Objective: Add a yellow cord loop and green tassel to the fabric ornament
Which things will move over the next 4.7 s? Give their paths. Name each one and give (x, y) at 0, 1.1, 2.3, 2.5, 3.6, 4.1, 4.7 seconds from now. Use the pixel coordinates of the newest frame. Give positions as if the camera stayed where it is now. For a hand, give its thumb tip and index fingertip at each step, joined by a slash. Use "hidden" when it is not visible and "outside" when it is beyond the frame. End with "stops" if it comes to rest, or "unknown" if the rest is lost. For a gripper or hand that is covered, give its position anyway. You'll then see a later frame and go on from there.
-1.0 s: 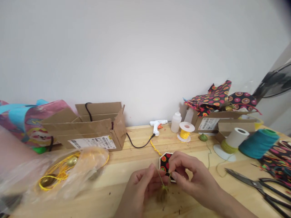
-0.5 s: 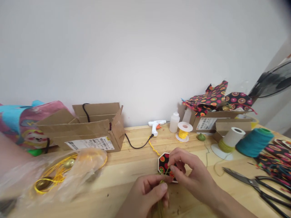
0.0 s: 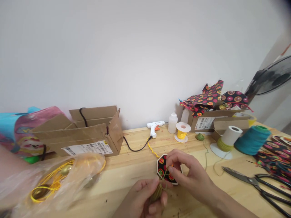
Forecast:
green thread tassel: (157, 193) (154, 194) (149, 196) (150, 199) (159, 182) stops
left hand: (161, 179)/(170, 185) (163, 177)/(167, 192) (162, 176)/(166, 183) (164, 180)/(166, 180) (165, 183)/(168, 180) (165, 182)/(167, 178) (164, 179)/(166, 180)
right hand: (170, 166)/(167, 169) (164, 174)/(166, 179) (163, 176)/(157, 166) (165, 169)/(162, 169) (167, 177)/(160, 179) stops

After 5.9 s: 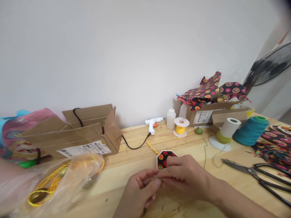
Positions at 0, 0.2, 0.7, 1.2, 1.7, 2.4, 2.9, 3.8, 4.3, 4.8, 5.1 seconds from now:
green thread tassel: (148, 197) (153, 183) (158, 181) (160, 180) (157, 180) (150, 184) (153, 182) (157, 174) (155, 176) (153, 181) (155, 179)
left hand: (164, 177)/(163, 172) (163, 177)/(159, 165) (159, 178)/(160, 165) (163, 177)/(161, 165) (163, 176)/(162, 166) (162, 176)/(161, 166) (162, 176)/(161, 165) (162, 174)/(160, 165) (161, 174)/(160, 164) (165, 179)/(163, 167) (166, 178)/(168, 170)
right hand: (165, 178)/(155, 177) (165, 178)/(158, 180) (165, 176)/(160, 181) (166, 176)/(159, 180) (166, 177)/(160, 181) (166, 181)/(159, 174) (166, 170)/(160, 173) (165, 175)/(159, 170) (166, 170)/(163, 171) (161, 175)/(161, 175) (161, 174)/(163, 172)

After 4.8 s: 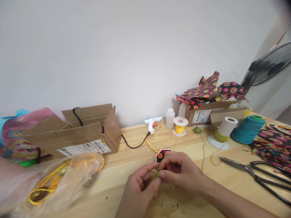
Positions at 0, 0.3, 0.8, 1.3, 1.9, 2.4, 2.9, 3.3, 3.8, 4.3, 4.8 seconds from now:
green thread tassel: (153, 179) (155, 177) (156, 178) (158, 179) (162, 180) (154, 187) (151, 192) (156, 175) (147, 183) (155, 178) (155, 179)
left hand: (164, 176)/(162, 165) (165, 176)/(167, 168) (159, 173)/(164, 170) (162, 174)/(165, 173) (163, 176)/(166, 180) (170, 178)/(172, 194) (163, 172)/(164, 184) (160, 173)/(163, 173) (162, 172)/(167, 181) (156, 167)/(161, 183) (156, 170)/(160, 182)
right hand: (160, 173)/(160, 173) (161, 171)/(162, 170) (164, 164)/(164, 166) (166, 166)/(167, 169) (162, 163)/(162, 166) (163, 159)/(168, 168) (161, 162)/(156, 163) (161, 168)/(162, 172) (162, 177)/(164, 178) (160, 171)/(155, 174) (162, 171)/(157, 173)

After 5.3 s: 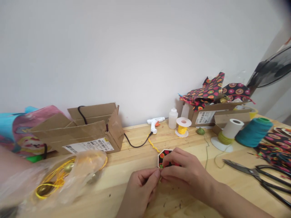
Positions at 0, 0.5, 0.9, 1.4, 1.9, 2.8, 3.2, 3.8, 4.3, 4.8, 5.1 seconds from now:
green thread tassel: (157, 180) (160, 177) (160, 177) (159, 176) (154, 184) (160, 178) (159, 175) (151, 182) (151, 178) (150, 182) (159, 173)
left hand: (162, 170)/(165, 185) (162, 171)/(168, 185) (162, 172)/(168, 177) (161, 171)/(165, 172) (164, 175)/(168, 173) (164, 174)/(167, 170) (162, 174)/(161, 163) (162, 175)/(159, 161) (163, 172)/(160, 160) (163, 173)/(161, 195) (160, 170)/(157, 189)
right hand: (165, 173)/(163, 175) (164, 174)/(160, 169) (164, 172)/(165, 174) (165, 169)/(167, 174) (165, 174)/(160, 174) (165, 175)/(163, 175) (166, 171)/(161, 169) (164, 176)/(160, 176) (165, 172)/(162, 175) (165, 175)/(162, 180) (165, 164)/(161, 167)

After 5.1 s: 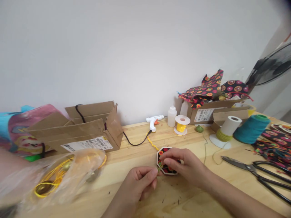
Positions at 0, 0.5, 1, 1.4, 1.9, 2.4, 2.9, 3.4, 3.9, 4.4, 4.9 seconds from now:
green thread tassel: (157, 170) (158, 171) (157, 171) (157, 177) (158, 175) (159, 172) (152, 166) (154, 167) (157, 175) (144, 174) (144, 174)
left hand: (159, 167)/(155, 186) (158, 166)/(160, 178) (157, 166)/(156, 181) (159, 169)/(153, 189) (158, 167)/(154, 189) (159, 168)/(156, 186) (152, 161)/(151, 175) (154, 163)/(152, 178) (162, 171)/(160, 191) (156, 165)/(154, 180) (155, 164)/(152, 181)
right hand: (163, 161)/(160, 165) (162, 167)/(163, 171) (161, 167)/(161, 169) (161, 172)/(157, 172) (162, 171)/(159, 174) (163, 166)/(156, 161) (163, 171)/(160, 176) (163, 160)/(164, 172) (159, 168)/(158, 171) (163, 168)/(158, 173) (163, 169)/(160, 173)

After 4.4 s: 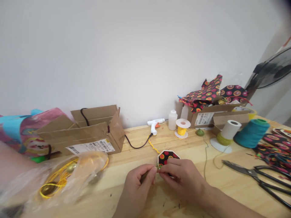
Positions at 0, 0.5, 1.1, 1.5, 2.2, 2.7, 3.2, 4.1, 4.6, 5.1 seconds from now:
green thread tassel: (146, 177) (145, 177) (150, 180) (153, 180) (154, 174) (148, 195) (151, 175) (149, 179) (154, 184) (156, 179)
left hand: (157, 167)/(156, 182) (156, 166)/(154, 184) (160, 171)/(158, 195) (165, 179)/(169, 185) (160, 171)/(156, 188) (159, 176)/(160, 181) (152, 166)/(155, 171) (155, 165)/(153, 175) (164, 171)/(161, 177) (163, 168)/(160, 178)
right hand: (164, 171)/(159, 176) (164, 172)/(162, 176) (162, 175)/(159, 175) (162, 173)/(160, 176) (161, 175)/(156, 168) (171, 146)/(156, 153) (165, 149)/(154, 152) (155, 155)/(151, 164) (151, 155)/(148, 151) (156, 152)/(152, 148)

